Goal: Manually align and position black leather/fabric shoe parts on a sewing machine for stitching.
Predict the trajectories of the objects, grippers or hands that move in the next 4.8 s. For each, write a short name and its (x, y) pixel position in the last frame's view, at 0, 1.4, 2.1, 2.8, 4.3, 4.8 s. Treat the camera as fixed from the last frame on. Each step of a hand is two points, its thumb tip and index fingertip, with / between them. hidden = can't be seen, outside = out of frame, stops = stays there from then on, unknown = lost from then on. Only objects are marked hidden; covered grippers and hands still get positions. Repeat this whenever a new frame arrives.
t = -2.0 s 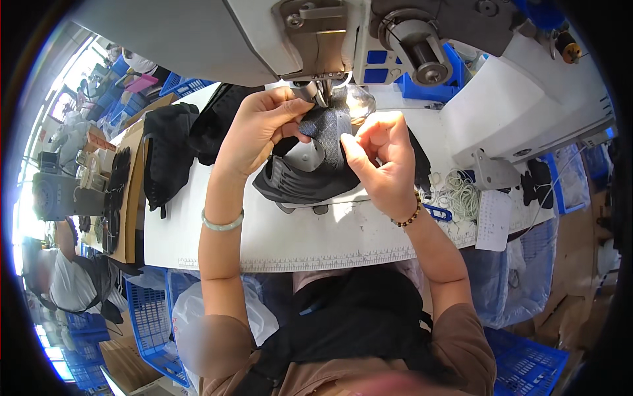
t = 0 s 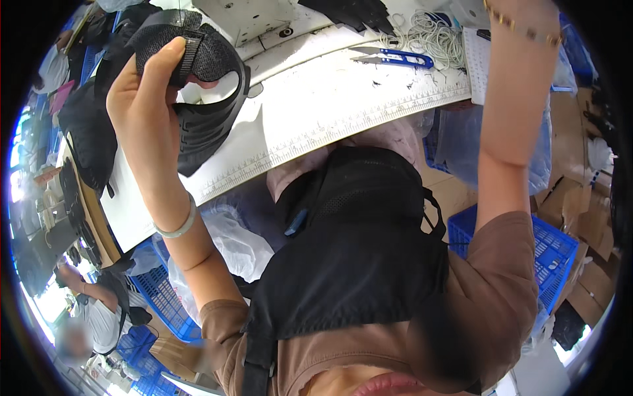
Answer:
black mesh shoe upper: (196, 84) (195, 94) (107, 178) (102, 189) (140, 181) (160, 171)
blue thread snips: (394, 57) (248, 29) hidden hidden (336, 63) (336, 63)
left hand: (166, 51)/(176, 43) (177, 63)/(185, 48) (93, 256)/(94, 256) (138, 166)/(138, 159) (176, 200)/(190, 188) (125, 212)/(123, 195)
right hand: outside (246, 39)/(261, 26) (133, 157)/(143, 144) (150, 179)/(128, 185) (184, 170)/(178, 172) (239, 200)/(215, 211)

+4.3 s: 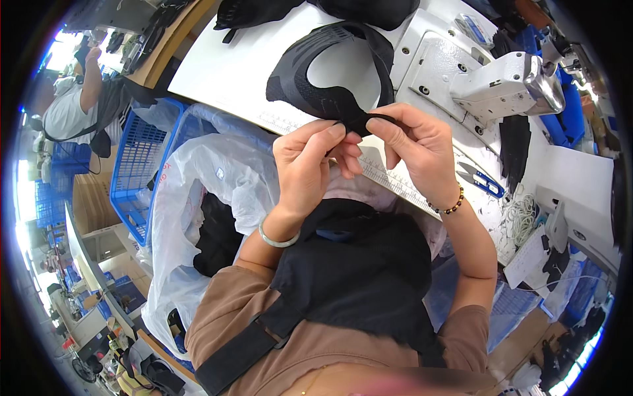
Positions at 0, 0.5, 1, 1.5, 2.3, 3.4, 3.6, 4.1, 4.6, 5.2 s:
black mesh shoe upper: (331, 79) (305, 83) outside outside stops
black mesh shoe upper: (368, 10) (368, 10) (368, 10) outside (399, 47) (495, 71) stops
short black webbing strap: hidden hidden hidden hidden hidden hidden hidden (521, 167) (503, 183) (486, 164)
left hand: (333, 130)/(352, 137) (241, 67)/(253, 54) outside outside (379, 26)/(406, 25) (496, 45)/(496, 37) (464, 81)/(483, 78) (464, 154)/(483, 157) (496, 171)/(511, 167) (483, 162)/(491, 156)
right hand: (378, 128)/(367, 121) (351, 182)/(330, 167) (373, 150)/(359, 133) (374, 148)/(362, 131) (430, 135)/(412, 115) (531, 136)/(525, 129) (527, 163)/(530, 159) (524, 168)/(526, 167) (507, 186)/(508, 180) (491, 169)/(496, 165)

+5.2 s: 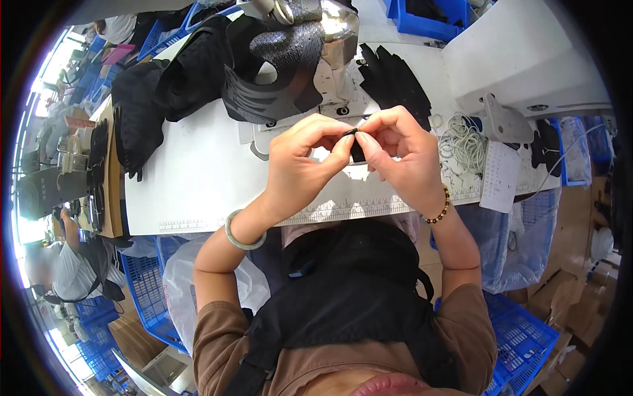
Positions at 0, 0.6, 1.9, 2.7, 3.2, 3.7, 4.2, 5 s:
black mesh shoe upper: (275, 67) (275, 67) (285, 74) (277, 82) (278, 83) (282, 83) (283, 86) (220, 138)
short black webbing strap: (354, 142) (341, 147) (298, 52) (298, 41) (297, 38) (310, 46) (319, 54) hidden
left hand: (350, 142)/(352, 131) (327, 151)/(325, 151) (279, 44)/(274, 56) (283, 37)/(289, 42) (278, 35)/(286, 37) (278, 15)/(280, 29) (276, 31)/(287, 37) (214, 129)/(211, 118)
right hand: (360, 142)/(367, 132) (358, 163)/(349, 131) (320, 88)/(317, 51) (320, 85)/(312, 50) (312, 80)/(311, 43) (325, 74)/(337, 50) (320, 96)/(332, 76) (239, 119)/(223, 86)

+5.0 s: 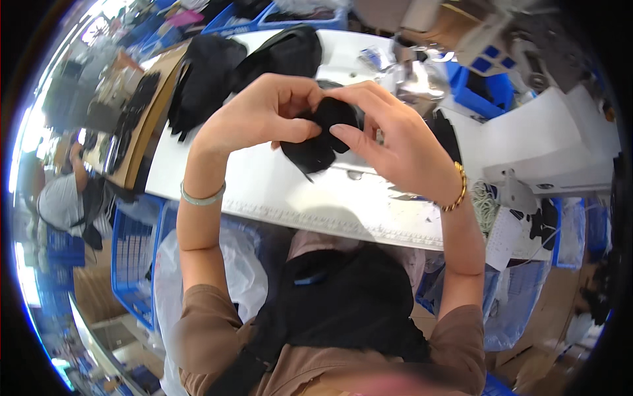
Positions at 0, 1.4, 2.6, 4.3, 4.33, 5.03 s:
black mesh shoe upper: (318, 134) (268, 139) (276, 156) (294, 150) (293, 150) (285, 153)
short black webbing strap: hidden (319, 150) (300, 202) (313, 174) (312, 174) (308, 182)
left hand: (317, 125)/(316, 115) (302, 153)/(312, 150) (286, 192)/(297, 199) (309, 180)/(332, 188) (308, 179)/(331, 188) (301, 185)/(324, 192)
right hand: (348, 126)/(345, 96) (332, 178)/(307, 166) (312, 196)/(306, 186) (329, 155)/(320, 153) (330, 155)/(321, 153) (323, 168)/(317, 167)

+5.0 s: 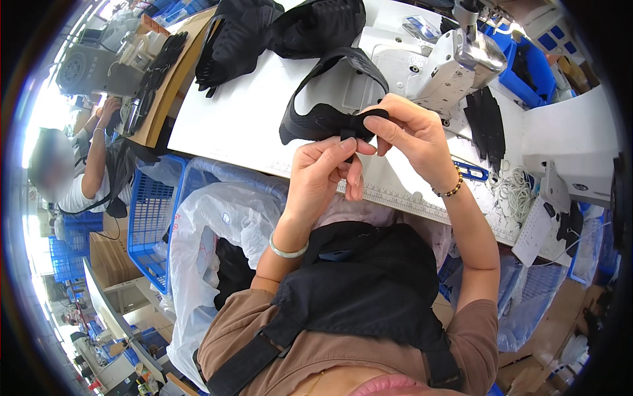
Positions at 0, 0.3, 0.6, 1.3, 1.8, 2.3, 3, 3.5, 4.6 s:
black mesh shoe upper: (331, 101) (333, 100) (335, 108) (230, 42) (239, 36) stops
black mesh shoe upper: (318, 27) (318, 27) (318, 27) (318, 27) (325, 26) (325, 32) (427, 77) (430, 62) (422, 64)
short black webbing strap: (348, 142) (350, 145) (340, 184) (202, 103) (206, 99) stops
left hand: (344, 141)/(369, 152) (340, 140)/(371, 153) (261, 119)/(310, 114) (192, 50)/(193, 49) (342, 27)/(326, 10) (309, 46)/(355, 52) (428, 33)/(421, 46) (429, 14)/(425, 26) (443, 159)/(465, 155)
right hand: (371, 124)/(363, 124) (369, 127)/(362, 125) (355, 165)/(346, 160) (353, 172)/(335, 159) (365, 167)/(349, 156) (387, 147)/(395, 91) (448, 93)/(445, 98) (454, 85)/(449, 79) (486, 150)/(491, 149)

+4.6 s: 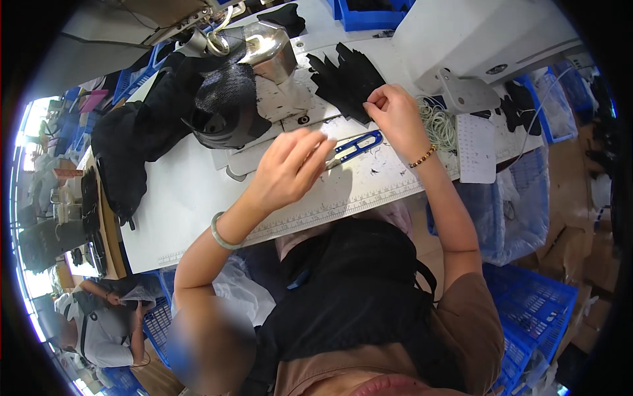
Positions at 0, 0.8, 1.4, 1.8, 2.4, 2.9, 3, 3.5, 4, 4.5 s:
black mesh shoe upper: (226, 104) (226, 104) (226, 104) (226, 104) (227, 104) (235, 94) stops
short black webbing strap: (364, 104) (331, 134) (317, 136) (301, 155) (185, 77) (232, 77) (235, 77) (248, 73) (243, 75) (240, 70)
left hand: (319, 156)/(331, 140) (325, 135)/(326, 122) (305, 133)/(306, 129) (290, 159)/(293, 158) (183, 78)/(194, 79) (217, 78)/(223, 86) (220, 81)/(224, 87) (227, 72)/(227, 84) (225, 74)/(226, 80) (223, 70)/(227, 77)
right hand: (369, 106)/(374, 101) (338, 133)/(338, 124) (319, 148)/(326, 119) (319, 160)/(310, 143) (246, 87)/(271, 81) (257, 97)/(245, 73) (257, 96)/(244, 77) (260, 96)/(267, 74) (264, 100)/(244, 81) (265, 96)/(244, 78)

